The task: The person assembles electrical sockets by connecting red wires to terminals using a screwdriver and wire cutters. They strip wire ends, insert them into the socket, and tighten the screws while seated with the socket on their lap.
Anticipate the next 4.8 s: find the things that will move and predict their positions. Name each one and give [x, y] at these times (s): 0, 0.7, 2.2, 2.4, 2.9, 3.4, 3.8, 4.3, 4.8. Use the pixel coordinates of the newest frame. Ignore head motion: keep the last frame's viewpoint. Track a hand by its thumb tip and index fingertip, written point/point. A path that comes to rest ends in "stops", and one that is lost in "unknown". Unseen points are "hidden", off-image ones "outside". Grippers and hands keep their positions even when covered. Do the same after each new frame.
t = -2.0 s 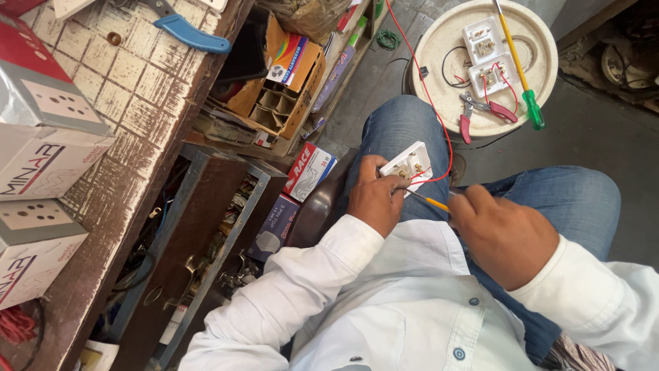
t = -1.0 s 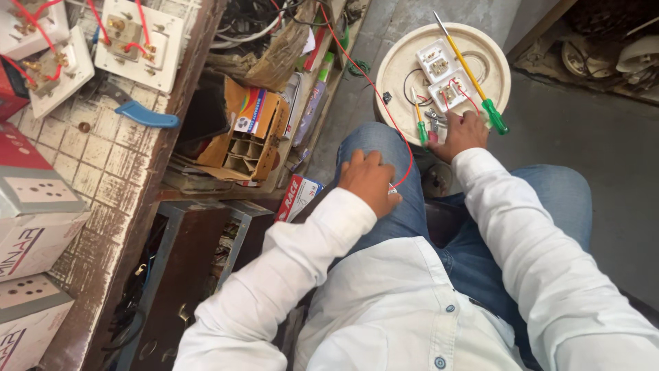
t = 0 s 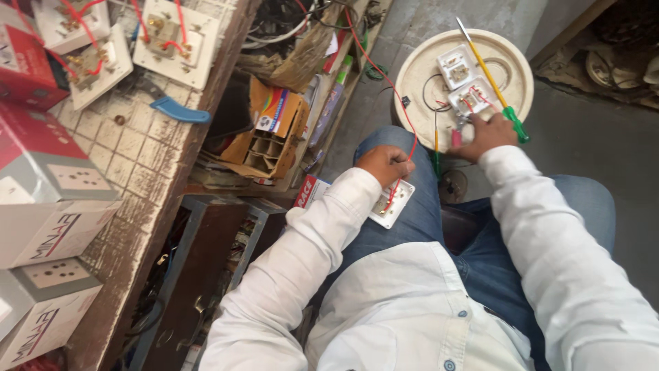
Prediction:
red-handled wire cutters: [460, 131] [438, 197] [458, 182] [458, 182] [454, 183] [450, 187] [452, 189] [448, 191] [456, 162]
long red wire: [401, 104] [398, 96] [366, 97] [365, 97] [369, 100] [366, 102] [369, 102] [362, 108] [363, 109]
left hand: [412, 167]/[407, 167] [416, 160]/[412, 166] [423, 165]/[426, 156] [422, 166]/[426, 157] [419, 164]/[424, 159] [419, 166]/[424, 161] [422, 173]/[424, 164] [434, 182]/[418, 171] [422, 159]/[397, 164]
right hand: [450, 150]/[472, 117] [450, 220]/[430, 185] [454, 207]/[454, 154] [454, 207]/[453, 157] [452, 207]/[449, 155] [447, 209]/[447, 162] [446, 210]/[449, 166] [442, 211]/[446, 174] [440, 188]/[459, 152]

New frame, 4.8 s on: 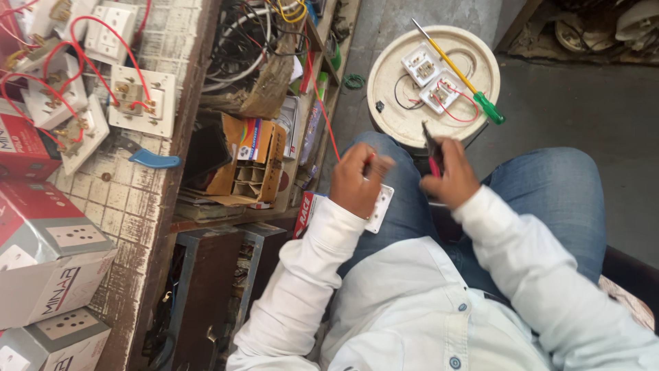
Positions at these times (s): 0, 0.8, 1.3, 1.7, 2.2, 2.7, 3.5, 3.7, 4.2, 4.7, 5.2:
white electrical socket: [378, 207] [374, 187] [374, 184] [374, 194] [373, 193] [377, 198] [391, 193] [391, 193] [395, 187] [394, 197] [391, 193]
red-handled wire cutters: [432, 154] [413, 207] [414, 207] [408, 209] [406, 208] [455, 156] [445, 124] stops
long red wire: [327, 122] [317, 136] [323, 128] [326, 129] [326, 131] [329, 132] [346, 102] [398, 82] [370, 105] [363, 112] [366, 115]
left hand: [391, 158]/[371, 167] [386, 202]/[382, 181] [385, 195]/[383, 186] [382, 203]/[382, 195] [380, 199]/[379, 194] [384, 204]/[386, 198] [411, 190]/[421, 171] [406, 182]/[404, 169] [394, 195]/[387, 188] [389, 198]/[389, 194] [363, 205]/[364, 198]
right hand: [424, 181]/[436, 144] [423, 236]/[413, 190] [424, 235]/[413, 189] [419, 234]/[406, 189] [417, 231]/[404, 195] [444, 176]/[444, 156] [410, 190]/[396, 180] [441, 160]/[441, 150] [409, 180]/[407, 172] [397, 186]/[396, 178] [377, 206]/[377, 197]

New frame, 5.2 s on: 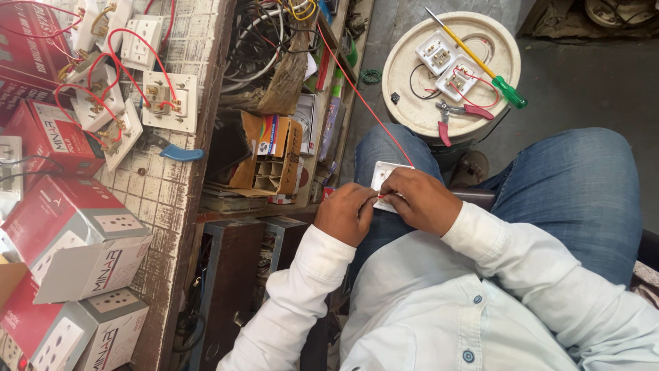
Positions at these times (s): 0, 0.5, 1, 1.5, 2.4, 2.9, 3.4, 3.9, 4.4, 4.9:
long red wire: [372, 111] [366, 113] [368, 114] [373, 114] [367, 117] [369, 115] [366, 116] [368, 118] [365, 116] [385, 113]
left hand: [372, 200]/[373, 193] [375, 200]/[377, 204] [372, 204]/[377, 197] [371, 204]/[377, 187] [378, 200]/[376, 199] [372, 203]/[377, 200] [376, 201]/[372, 190] [379, 196]/[374, 186] [396, 201]/[390, 190] [396, 202]/[390, 199]
right hand: [387, 200]/[387, 191] [386, 207]/[386, 200] [392, 205]/[394, 197] [394, 203]/[394, 195] [394, 204]/[393, 197] [395, 204]/[393, 197] [396, 203]/[396, 195] [394, 201]/[396, 191] [413, 202]/[398, 187] [419, 197]/[411, 187]

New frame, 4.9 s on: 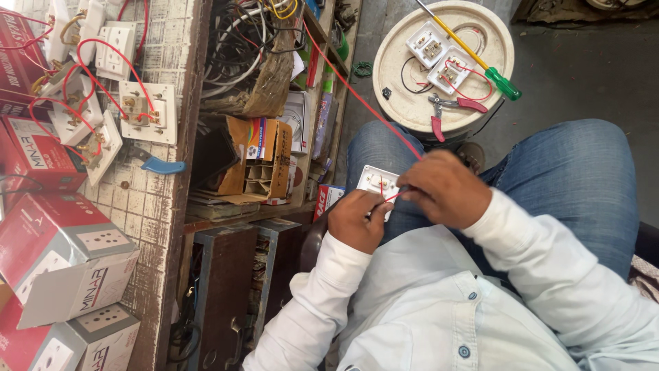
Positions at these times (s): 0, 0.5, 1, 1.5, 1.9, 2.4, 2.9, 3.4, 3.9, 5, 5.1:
white electrical socket: [377, 190] [377, 194] [370, 197] [370, 197] [370, 197] [370, 197] [370, 197] [370, 197] [364, 199] [345, 204] [342, 205]
long red wire: [374, 111] [376, 87] [371, 92] [370, 92] [381, 90] [390, 72] [392, 119] [385, 110] stops
left hand: [388, 203]/[382, 200] [382, 201]/[370, 190] [349, 157]/[369, 167] [335, 165]/[362, 167] [338, 170]/[365, 173] [369, 173]/[385, 169] [336, 172]/[349, 158] [309, 149]/[330, 150] [306, 146]/[323, 146] [355, 181]/[360, 172] [367, 185]/[371, 179]
right hand: [412, 197]/[403, 187] [404, 151]/[396, 145] [378, 155]/[376, 148] [409, 165]/[390, 159] [416, 179]/[410, 169] [405, 118]/[415, 111] [390, 179]/[381, 169] [390, 190]/[376, 179] [386, 187]/[382, 176] [389, 189]/[389, 182] [392, 188]/[391, 181]

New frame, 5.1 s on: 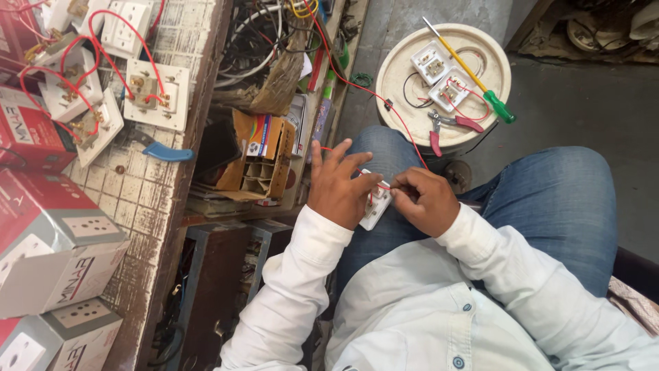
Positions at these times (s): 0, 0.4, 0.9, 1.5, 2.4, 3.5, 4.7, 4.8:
red-handled wire cutters: [445, 125] [445, 125] [439, 127] [431, 190] [444, 207] [432, 210] [439, 157] [437, 160]
long red wire: [399, 118] [397, 113] [379, 116] [374, 118] [369, 101] [385, 111] [323, 79] [323, 79]
short red wire piece: hidden hidden hidden hidden [391, 188] [399, 188] [336, 173] [337, 180]
left hand: [372, 189]/[378, 183] [378, 180]/[375, 178] [384, 167]/[380, 164] [398, 164]/[398, 158] [383, 158]/[392, 157] [421, 200]/[382, 206] [319, 182]/[352, 190] [322, 185]/[351, 195]
right hand: [395, 194]/[394, 187] [413, 174]/[418, 161] [429, 153]/[450, 117] [431, 219]/[419, 171] [447, 233]/[428, 189] [425, 239]/[412, 200] [430, 179]/[442, 148] [432, 181]/[445, 149]

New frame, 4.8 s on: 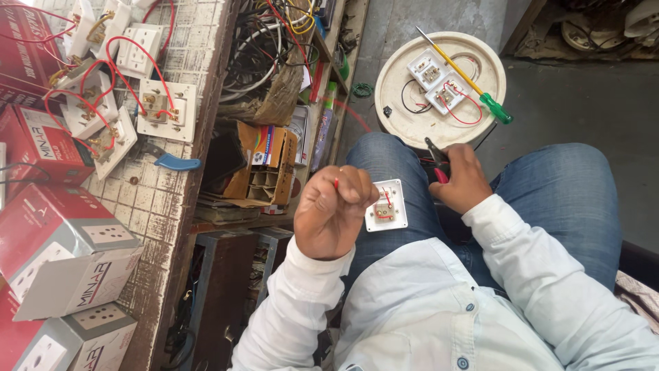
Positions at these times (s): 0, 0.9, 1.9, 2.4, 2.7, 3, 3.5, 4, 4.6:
white electrical socket: [385, 205] [385, 205] [385, 205] [385, 205] [378, 246] [370, 288] [400, 253] [415, 235] [388, 227]
red-handled wire cutters: [439, 163] [434, 124] [425, 140] stops
short red wire piece: [337, 183] [359, 237] [325, 246] [336, 223] [350, 277] [404, 231] [413, 222] [419, 224] [400, 225]
left hand: [323, 189]/[351, 197] [358, 197]/[360, 185] [311, 232]/[299, 248] [327, 206]/[324, 211] [398, 213]/[398, 205] [385, 251]/[394, 235] [430, 273]/[409, 217] [411, 248]/[402, 203] [385, 246]/[386, 228]
right hand: [435, 184]/[447, 151] [422, 127]/[433, 100] [324, 261]/[345, 240] [340, 250]/[351, 235] [356, 288]/[358, 278] [414, 238]/[403, 239] [429, 224]/[408, 232] [452, 198]/[430, 198] [403, 234]/[401, 226]

